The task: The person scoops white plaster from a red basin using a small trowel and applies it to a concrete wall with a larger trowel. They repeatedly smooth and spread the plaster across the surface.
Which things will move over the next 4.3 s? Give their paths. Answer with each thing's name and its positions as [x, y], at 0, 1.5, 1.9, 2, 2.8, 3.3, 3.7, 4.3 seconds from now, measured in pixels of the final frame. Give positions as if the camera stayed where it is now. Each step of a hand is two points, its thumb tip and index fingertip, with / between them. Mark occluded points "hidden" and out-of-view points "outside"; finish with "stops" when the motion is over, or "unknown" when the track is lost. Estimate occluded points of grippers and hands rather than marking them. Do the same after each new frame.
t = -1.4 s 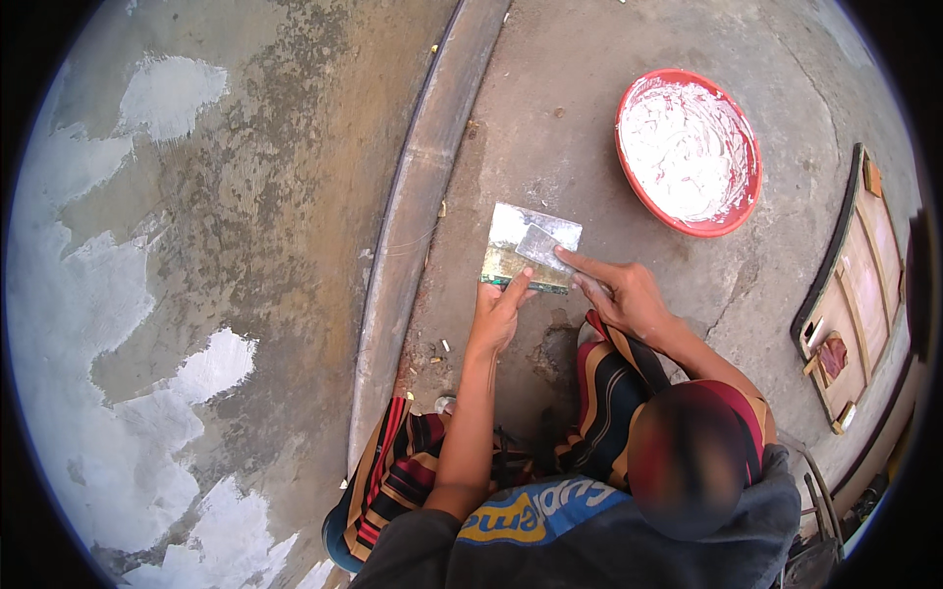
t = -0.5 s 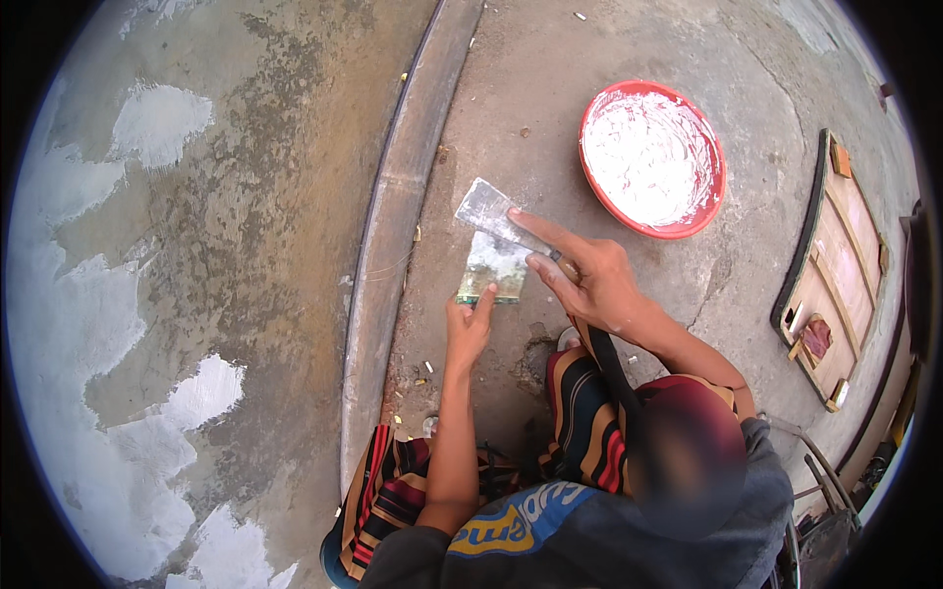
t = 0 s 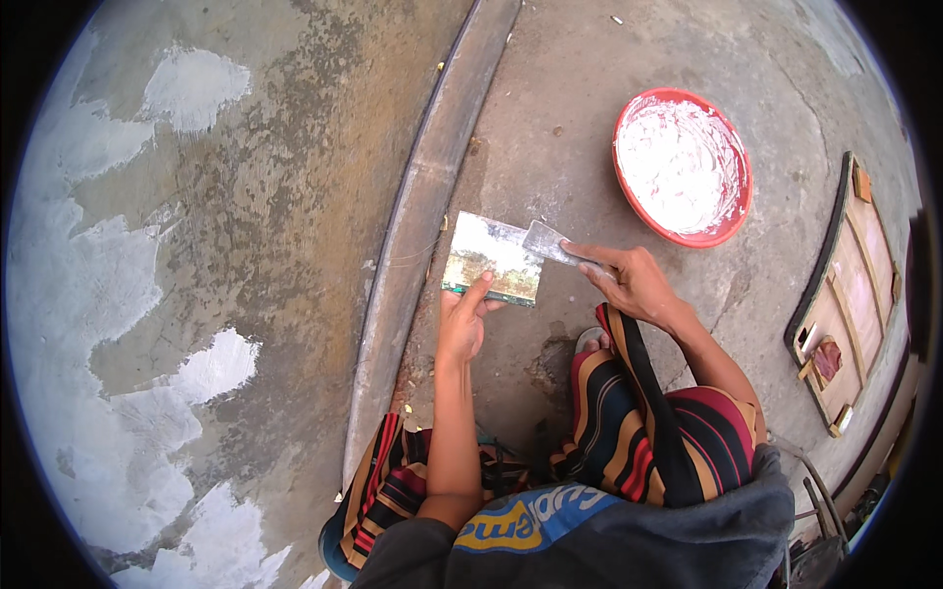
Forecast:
wide rectangular metal scraper: [494, 259] [484, 255] [527, 255] [527, 258] [519, 278] [501, 278] [510, 276] [510, 279]
small yellow-handled putty knife: [572, 255] [593, 242] [594, 251] [600, 251] [554, 244] [546, 261] [552, 267] [550, 268]
left hand: [485, 277]/[478, 255] [493, 292]/[512, 260] [516, 273]/[487, 241] [488, 271]/[484, 244] [523, 281]/[509, 256] [514, 278]/[498, 258] [518, 277]/[507, 257] [522, 277]/[511, 258]
right hand: [587, 272]/[569, 246] [587, 265]/[588, 250] [566, 276]/[573, 282] [569, 276]/[576, 285] [573, 267]/[549, 238] [561, 279]/[540, 252] [568, 286]/[546, 257] [569, 292]/[547, 265]

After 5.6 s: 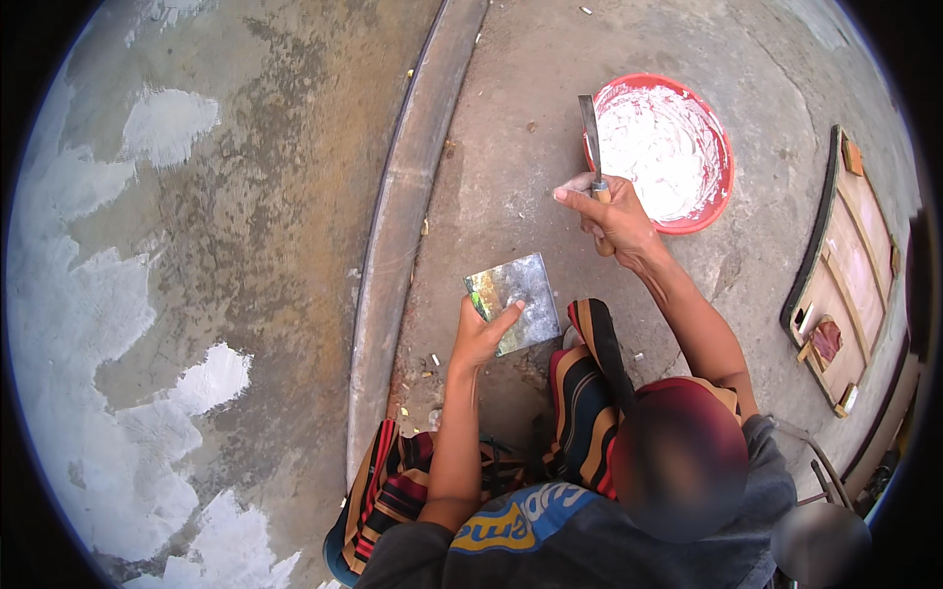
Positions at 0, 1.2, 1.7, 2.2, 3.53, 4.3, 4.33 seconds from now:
wide rectangular metal scraper: [513, 302] [486, 275] [581, 220] [585, 212] [569, 204] [534, 207] [534, 205]
small yellow-handled putty knife: [598, 175] [714, 150] [687, 138] [671, 150] [656, 150] [596, 183] [597, 182]
left hand: [518, 305]/[509, 277] [470, 270]/[491, 241] [564, 213]/[589, 189] [567, 205]/[593, 176] [557, 198]/[553, 178] [506, 197]/[510, 166] [504, 197]/[509, 163]
right hand: [554, 201]/[564, 209] [731, 162]/[720, 152] [702, 140]/[695, 135] [683, 143]/[680, 146] [665, 164]/[651, 151] [631, 206]/[619, 184] [631, 206]/[617, 185]

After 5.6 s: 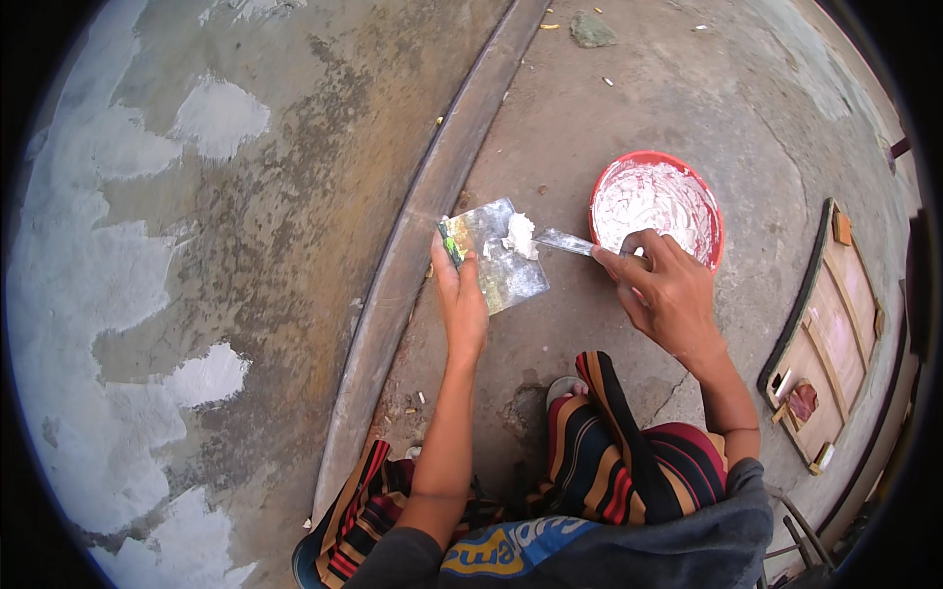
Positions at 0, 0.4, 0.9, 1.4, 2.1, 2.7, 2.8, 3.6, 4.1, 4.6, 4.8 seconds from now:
wide rectangular metal scraper: [495, 256] [503, 261] [496, 262] [483, 262] [477, 264] [485, 252] [491, 252] [472, 257] [445, 262] [311, 366] [287, 384]
small yellow-handled putty knife: [586, 247] [553, 250] [558, 241] [565, 250] [542, 268] [570, 234] [557, 233] [556, 274] [588, 263] outside [388, 44]
left hand: [468, 254]/[444, 225] [475, 259]/[449, 233] [469, 263]/[454, 236] [451, 264]/[431, 241] [450, 266]/[430, 242] [458, 267]/[429, 239] [462, 266]/[433, 240] [452, 267]/[418, 247] [418, 263]/[405, 245] [268, 370]/[281, 322] [254, 402]/[253, 356]
right hand: [630, 282]/[604, 249] [597, 283]/[568, 251] [608, 268]/[578, 242] [608, 278]/[576, 257] [597, 289]/[566, 267] [598, 266]/[586, 232] [592, 273]/[573, 239] [595, 310]/[572, 281] [624, 274]/[602, 254] outside [398, 42]/[391, 30]

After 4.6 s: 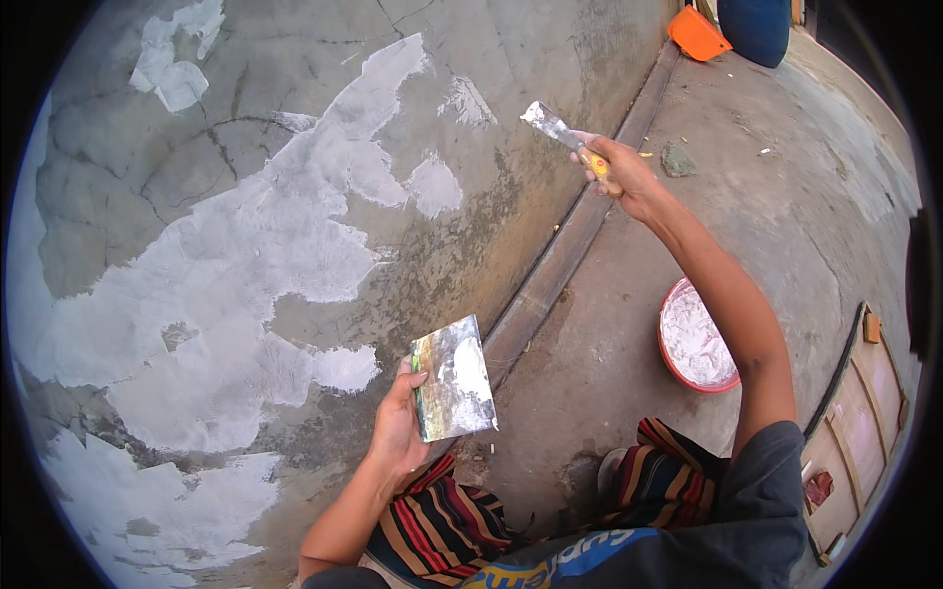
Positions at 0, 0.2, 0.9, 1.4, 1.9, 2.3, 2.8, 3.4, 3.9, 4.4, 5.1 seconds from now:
wide rectangular metal scraper: [452, 378] [417, 392] [410, 405] [416, 407] [418, 413] [427, 413] [422, 418] [430, 420] [445, 374] [439, 391] [429, 390]
small yellow-handled putty knife: [572, 141] [545, 172] [489, 150] [490, 148] [492, 140] [477, 121] [498, 97] [501, 107] [467, 244] [475, 353] [499, 333]
left hand: [424, 371]/[433, 345] [389, 395]/[391, 366] [380, 407]/[375, 378] [387, 410]/[383, 380] [389, 415]/[384, 384] [396, 416]/[391, 382] [393, 421]/[390, 389] [400, 420]/[400, 389] [420, 369]/[431, 350] [412, 381]/[434, 353] [399, 370]/[429, 371]
right hand: [590, 143]/[573, 135] [554, 175]/[546, 160] [492, 178]/[492, 156] [505, 171]/[502, 154] [503, 155]/[498, 140] [475, 151]/[474, 130] [512, 111]/[502, 95] [515, 123]/[508, 102] [493, 251]/[458, 234] [519, 367]/[466, 364] [528, 357]/[494, 332]

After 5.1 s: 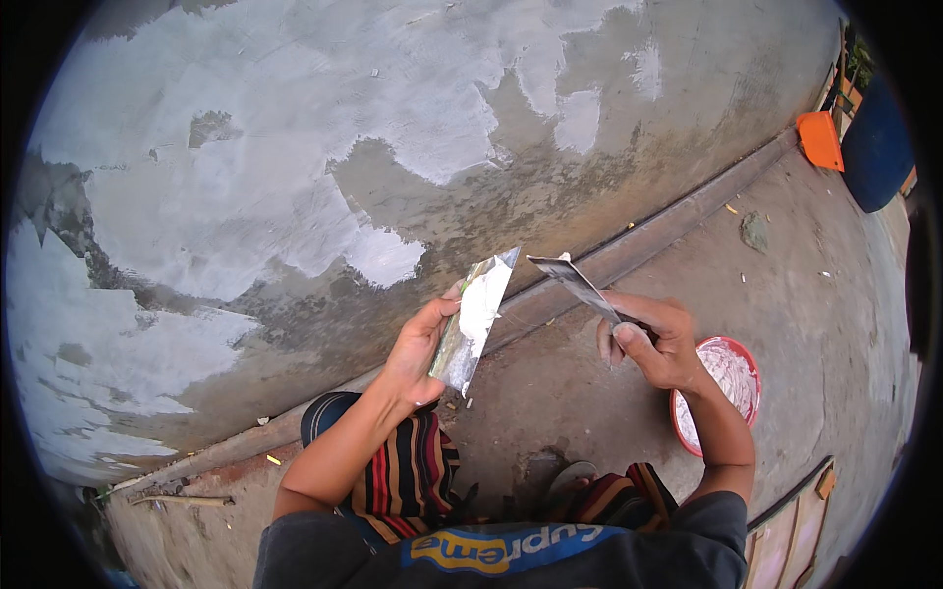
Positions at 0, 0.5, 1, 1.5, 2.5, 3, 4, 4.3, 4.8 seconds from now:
wide rectangular metal scraper: [473, 321] [445, 323] [435, 327] [428, 336] [426, 338] [427, 343] [439, 346] [443, 343] [464, 321]
small yellow-handled putty knife: [597, 299] [560, 322] [696, 81] [660, 68] [664, 85] [661, 94] [647, 92] [672, 125] [546, 298]
left hand: [451, 284]/[483, 300] [422, 299]/[455, 293] [416, 296]/[440, 322] [408, 305]/[433, 326] [413, 306]/[440, 304] [400, 301]/[428, 331] [415, 307]/[435, 343] [420, 304]/[449, 330] [449, 291]/[471, 302]
right hand: [614, 339]/[593, 295] [573, 314]/[549, 325] [705, 106]/[703, 76] [664, 101]/[659, 75] [669, 106]/[666, 86] [672, 127]/[666, 109] [646, 119]/[646, 101] [681, 128]/[663, 109] [573, 332]/[541, 300]

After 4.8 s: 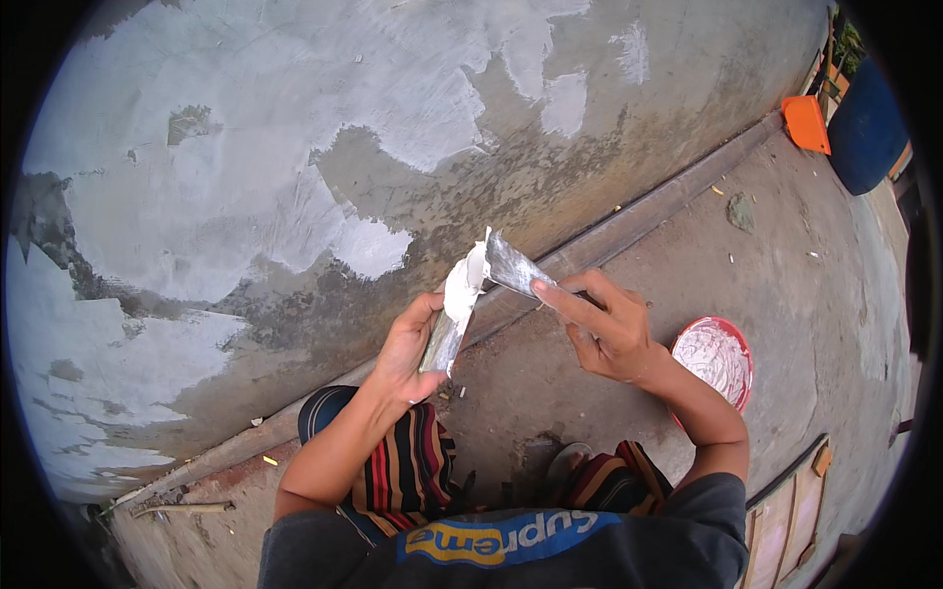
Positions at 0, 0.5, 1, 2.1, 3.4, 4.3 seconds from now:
wide rectangular metal scraper: [457, 309] [459, 300] [466, 311] [487, 325] [489, 315] [482, 343]
small yellow-handled putty knife: [539, 283] [583, 283] [566, 290] [574, 296] [555, 358] [732, 379]
left hand: [440, 280]/[462, 290] [435, 272]/[464, 276] [447, 289]/[465, 262] [467, 300]/[477, 286] [474, 300]/[471, 288] [461, 325]/[469, 305]
right hand: [567, 315]/[535, 285] [597, 312]/[581, 276] [591, 299]/[569, 283] [594, 298]/[578, 288] [577, 345]/[559, 335] [733, 403]/[736, 381]

